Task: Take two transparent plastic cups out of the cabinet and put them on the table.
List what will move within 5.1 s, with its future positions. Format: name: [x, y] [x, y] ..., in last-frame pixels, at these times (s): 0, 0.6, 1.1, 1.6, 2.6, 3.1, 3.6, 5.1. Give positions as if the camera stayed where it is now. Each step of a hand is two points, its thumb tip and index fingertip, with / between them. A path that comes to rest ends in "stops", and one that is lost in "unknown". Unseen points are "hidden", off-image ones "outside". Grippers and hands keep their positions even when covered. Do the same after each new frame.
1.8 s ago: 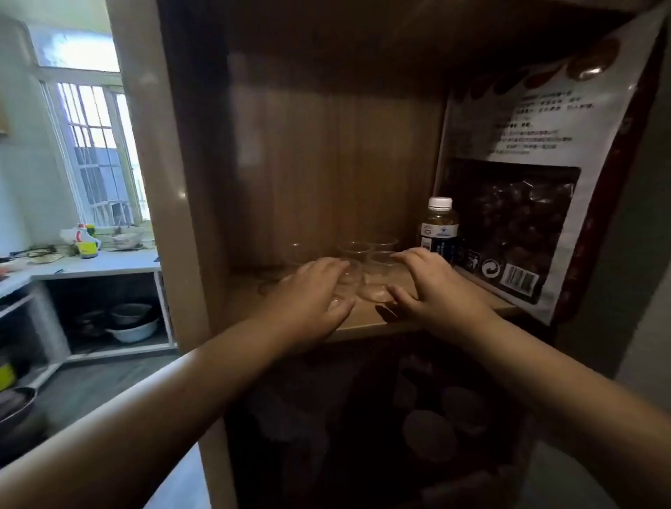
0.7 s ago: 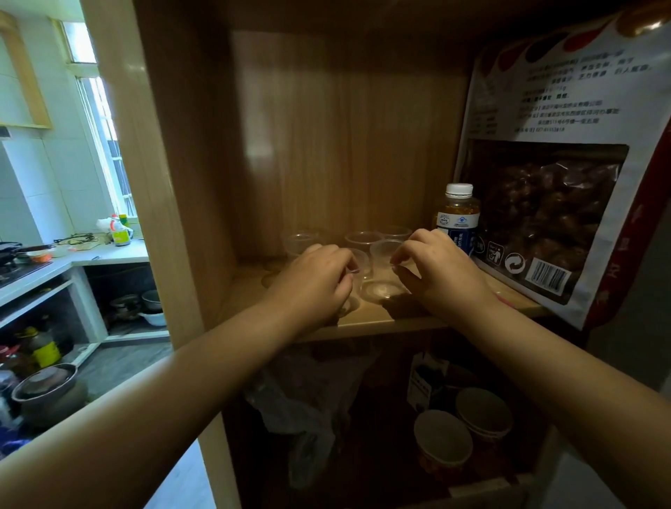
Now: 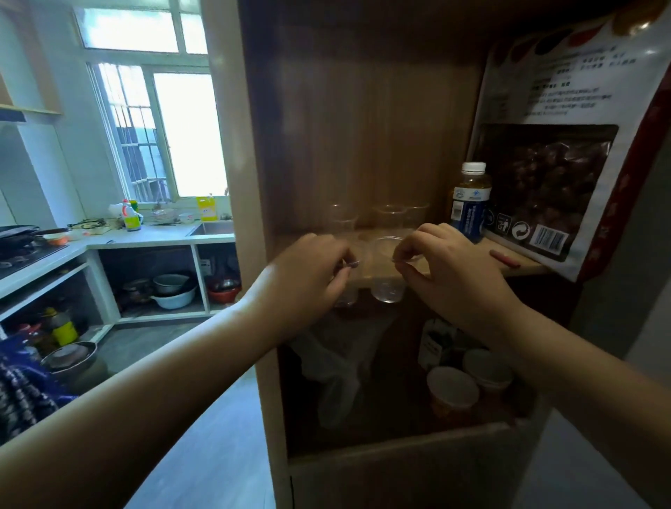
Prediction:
transparent plastic cup: [345, 277] outside hidden hidden hidden hidden hidden hidden
transparent plastic cup: [390, 270] [10, 468] outside hidden hidden hidden hidden hidden
left hand: [349, 268]/[351, 264] outside unknown
right hand: [398, 265]/[395, 259] [25, 463]/[27, 456] outside unknown

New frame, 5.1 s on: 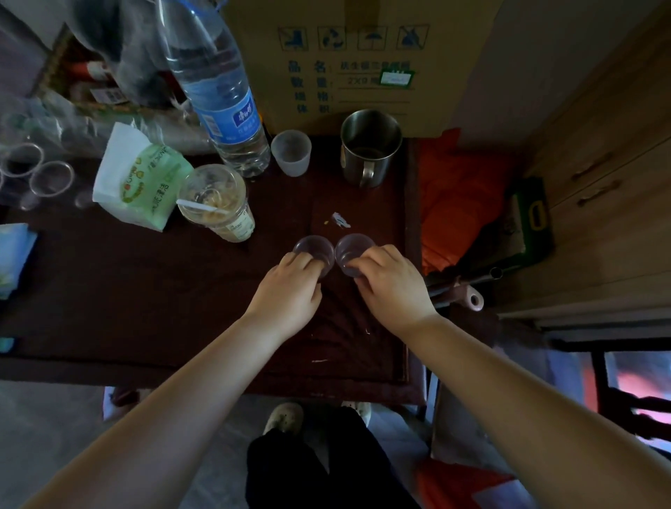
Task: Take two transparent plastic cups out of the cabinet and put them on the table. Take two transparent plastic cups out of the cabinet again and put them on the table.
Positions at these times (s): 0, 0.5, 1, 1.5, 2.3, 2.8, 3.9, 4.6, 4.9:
left hand: [317, 282]/[323, 262] [294, 279]/[310, 251] [359, 380]/[400, 312] unknown
right hand: [361, 279]/[354, 266] [340, 284]/[346, 264] [409, 407]/[483, 355] unknown

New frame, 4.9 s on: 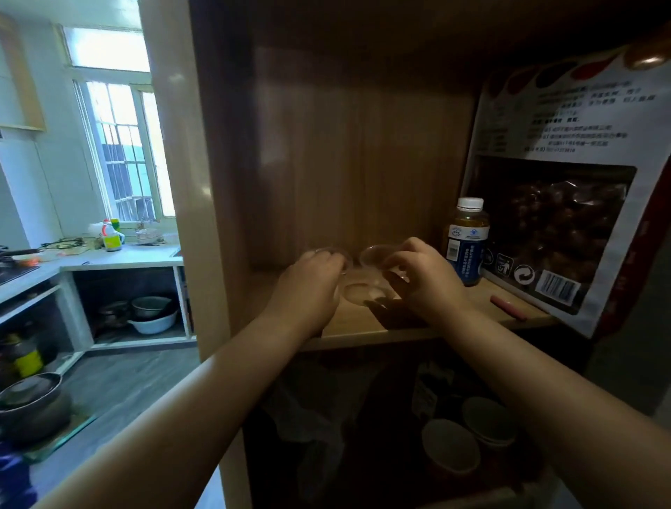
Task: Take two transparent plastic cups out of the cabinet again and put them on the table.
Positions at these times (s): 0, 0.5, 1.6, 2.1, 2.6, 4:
transparent plastic cup: [332, 271] [311, 339] outside hidden hidden hidden
transparent plastic cup: [379, 271] [354, 332] outside hidden hidden hidden
left hand: [339, 275]/[350, 263] [301, 345]/[317, 321] unknown
right hand: [384, 273]/[380, 264] [368, 339]/[366, 326] outside unknown

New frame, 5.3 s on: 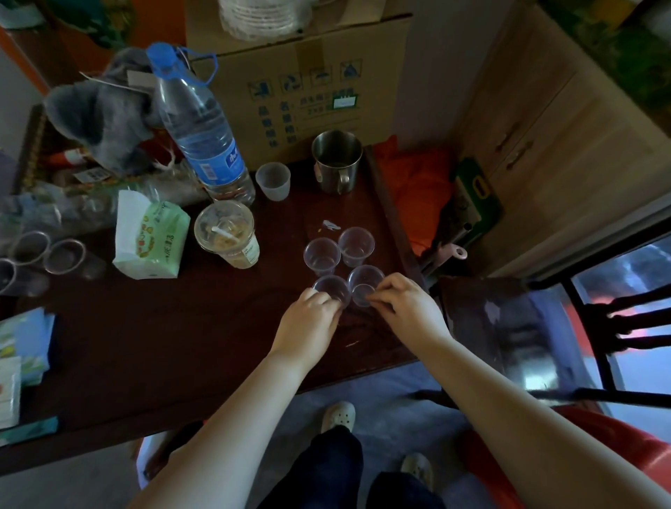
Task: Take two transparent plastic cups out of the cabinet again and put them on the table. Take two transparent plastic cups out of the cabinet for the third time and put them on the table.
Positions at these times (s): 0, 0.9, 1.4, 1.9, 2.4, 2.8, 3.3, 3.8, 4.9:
left hand: [339, 310]/[341, 308] [338, 314]/[340, 299] [389, 281]/[388, 254] outside unknown
right hand: [371, 300]/[370, 297] [378, 300]/[371, 285] [423, 279]/[434, 249] outside unknown

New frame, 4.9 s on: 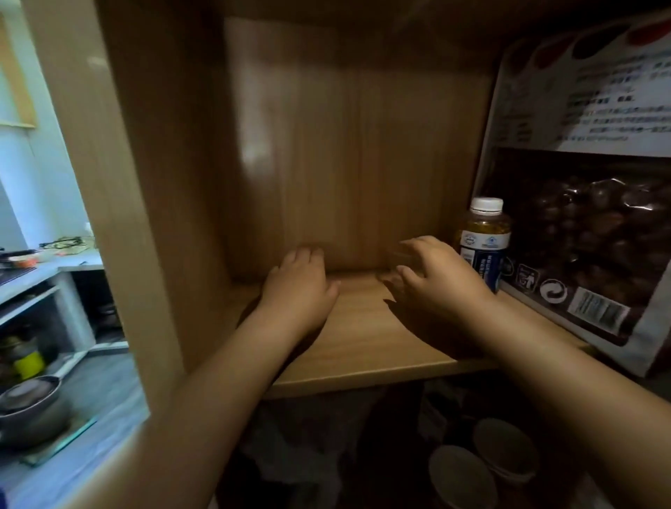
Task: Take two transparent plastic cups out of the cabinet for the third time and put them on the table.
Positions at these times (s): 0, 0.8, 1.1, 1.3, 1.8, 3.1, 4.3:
transparent plastic cup: [306, 257] [332, 275] [331, 311] [321, 337] [224, 460] hidden hidden
transparent plastic cup: [405, 262] [396, 272] [389, 296] [378, 325] [287, 452] hidden hidden
left hand: [339, 277]/[321, 246] [343, 270]/[347, 272] [344, 296]/[346, 298] [337, 326]/[332, 329] [229, 441]/[213, 446] unknown
right hand: [396, 263]/[399, 235] [400, 273]/[393, 267] [391, 303]/[387, 297] [383, 333]/[381, 328] [299, 460]/[306, 442] unknown

